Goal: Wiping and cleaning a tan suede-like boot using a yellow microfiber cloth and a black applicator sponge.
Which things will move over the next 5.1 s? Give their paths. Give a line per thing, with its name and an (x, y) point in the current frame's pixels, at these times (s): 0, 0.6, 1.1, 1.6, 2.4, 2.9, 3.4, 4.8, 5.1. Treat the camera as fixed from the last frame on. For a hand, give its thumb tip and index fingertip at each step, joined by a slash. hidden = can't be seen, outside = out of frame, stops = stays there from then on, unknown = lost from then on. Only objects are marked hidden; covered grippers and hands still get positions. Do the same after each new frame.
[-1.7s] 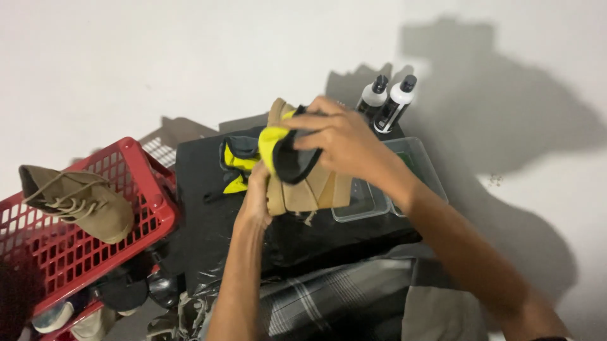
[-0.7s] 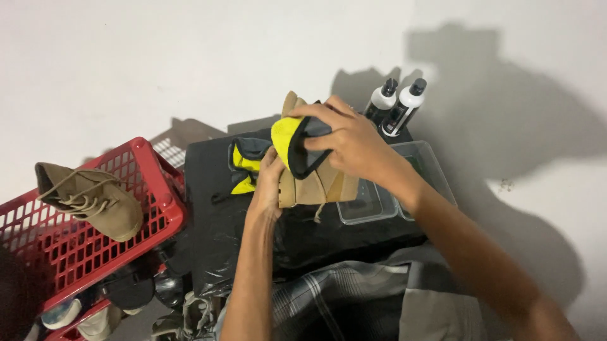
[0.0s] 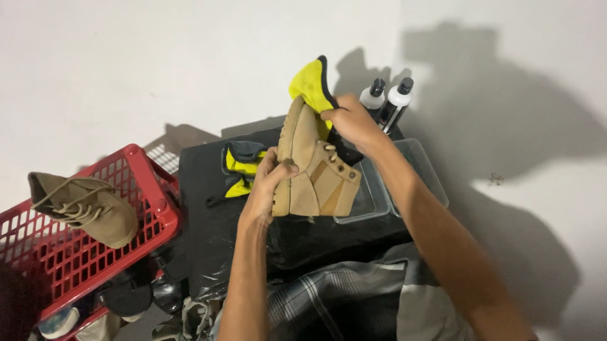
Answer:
tan suede lace-up boot: (311, 169) (318, 172) (312, 171) (299, 154) (283, 128) (285, 179) (264, 150) (266, 162) (286, 164)
yellow and gray microfiber cloth: (316, 93) (341, 126) (367, 122) (378, 154) (295, 164) (271, 140) (269, 225) (307, 128) (313, 124)
left hand: (301, 172)/(299, 152) (299, 149)/(310, 143) (281, 140)/(300, 151) (278, 133)/(288, 141) (274, 143)/(282, 137) (275, 155)/(277, 152) (234, 134)/(255, 145) (240, 173)/(256, 145) (264, 167)/(280, 153)
right hand: (323, 115)/(323, 123) (337, 145)/(331, 152) (359, 132)/(360, 159) (384, 141)/(433, 116) (301, 166)/(294, 156) (289, 159)/(276, 137) (285, 223)/(277, 225) (313, 152)/(301, 141) (311, 158)/(304, 149)

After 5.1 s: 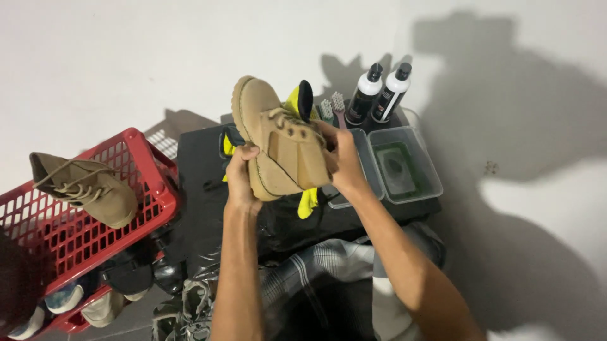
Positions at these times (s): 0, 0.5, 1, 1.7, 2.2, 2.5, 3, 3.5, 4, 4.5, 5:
tan suede lace-up boot: (277, 147) (267, 154) (263, 149) (244, 150) (241, 139) (242, 136) (267, 160) (246, 155) (259, 156) (240, 160) (274, 183)
yellow and gray microfiber cloth: (302, 106) (302, 135) (315, 148) (288, 147) (285, 157) (282, 167) (329, 107) (287, 147) (328, 129) (280, 143) (332, 112)
left hand: (255, 149)/(271, 136) (244, 152)/(265, 129) (240, 148)/(259, 121) (235, 141)/(249, 127) (225, 144)/(237, 145) (228, 142)/(236, 148) (235, 150)/(245, 152) (228, 138)/(240, 138) (226, 128)/(241, 128) (227, 146)/(245, 145) (227, 144)/(246, 142)
right hand: (300, 140)/(294, 131) (301, 155)/(294, 137) (314, 142)/(316, 142) (278, 169)/(287, 146) (262, 204)/(278, 148) (268, 220)/(279, 157) (327, 115)/(339, 77) (287, 167)/(276, 151) (359, 112)/(357, 97) (275, 171)/(269, 146) (343, 106)/(346, 85)

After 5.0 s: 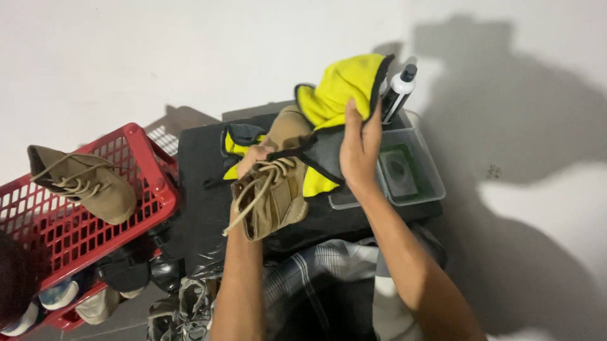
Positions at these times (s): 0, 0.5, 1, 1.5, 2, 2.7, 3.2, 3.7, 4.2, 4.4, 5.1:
tan suede lace-up boot: (275, 182) (256, 171) (241, 161) (263, 177) (230, 170) (262, 159) (284, 149) (256, 133) (278, 135) (291, 144) (306, 175)
yellow and gray microfiber cloth: (337, 112) (306, 138) (330, 149) (316, 140) (312, 193) (295, 120) (328, 97) (316, 135) (347, 82) (342, 78) (294, 125)
left hand: (229, 142)/(248, 140) (230, 137)/(251, 137) (219, 151)/(226, 142) (251, 157)/(259, 155) (242, 163)/(244, 152) (225, 140)/(257, 139) (255, 123)/(283, 123) (218, 115)/(256, 106) (241, 110)/(271, 113) (257, 110)/(276, 120) (275, 130)/(286, 147)
right hand: (349, 106)/(352, 85) (319, 147)/(304, 159) (363, 116)/(300, 135) (298, 137)/(316, 128) (287, 185)/(300, 177) (278, 156)/(288, 116) (303, 118)/(314, 99) (295, 145)/(301, 145) (334, 104)/(345, 76) (347, 90)/(341, 72) (326, 130)/(292, 130)

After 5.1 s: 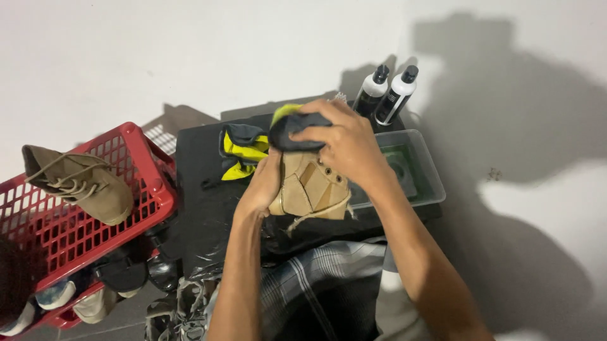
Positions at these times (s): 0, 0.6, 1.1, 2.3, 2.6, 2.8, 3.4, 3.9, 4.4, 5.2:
tan suede lace-up boot: (308, 180) (309, 185) (313, 187) (310, 177) (299, 187) (283, 189) (308, 180) (298, 170) (271, 150) (262, 165)
yellow and gray microfiber cloth: (296, 129) (296, 127) (308, 126) (317, 124) (292, 145) (280, 154) (331, 99) (324, 104) (302, 118) (302, 129)
left hand: (277, 136)/(287, 151) (300, 133)/(301, 147) (300, 143)/(310, 162) (287, 131)/(297, 153) (288, 124)/(296, 143) (290, 135)/(293, 146) (303, 153)/(299, 159) (269, 137)/(294, 140) (227, 125)/(257, 122) (251, 139)/(266, 122)
right hand: (329, 135)/(294, 135) (329, 148)/(302, 143) (331, 147)/(310, 143) (338, 139)/(307, 134) (323, 168)/(299, 162) (308, 180)/(279, 174) (331, 118)/(330, 93) (319, 118)/(321, 139) (288, 135)/(292, 133) (309, 140)/(296, 113)

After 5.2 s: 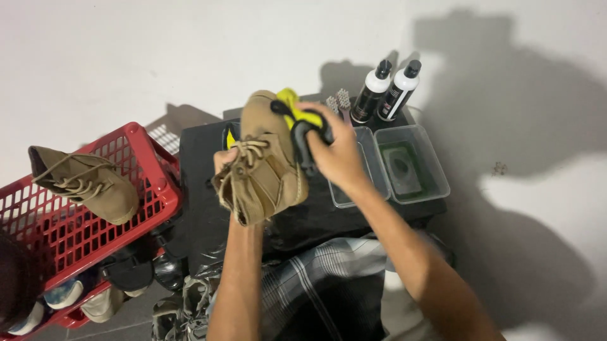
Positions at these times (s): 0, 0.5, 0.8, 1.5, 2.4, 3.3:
tan suede lace-up boot: (263, 161) (231, 155) (263, 162) (220, 157) (223, 153) (290, 168)
yellow and gray microfiber cloth: (303, 123) (301, 162) (295, 105) (291, 194) (298, 176) (300, 107)
left hand: (252, 135)/(266, 118) (239, 140)/(255, 124) (255, 137)/(271, 123) (238, 130)/(258, 118) (244, 127)/(266, 119) (286, 145)/(276, 129)
right hand: (310, 135)/(296, 107) (312, 155)/(296, 140) (303, 120)/(296, 90) (290, 188)/(284, 177) (293, 179)/(290, 157) (306, 122)/(301, 98)

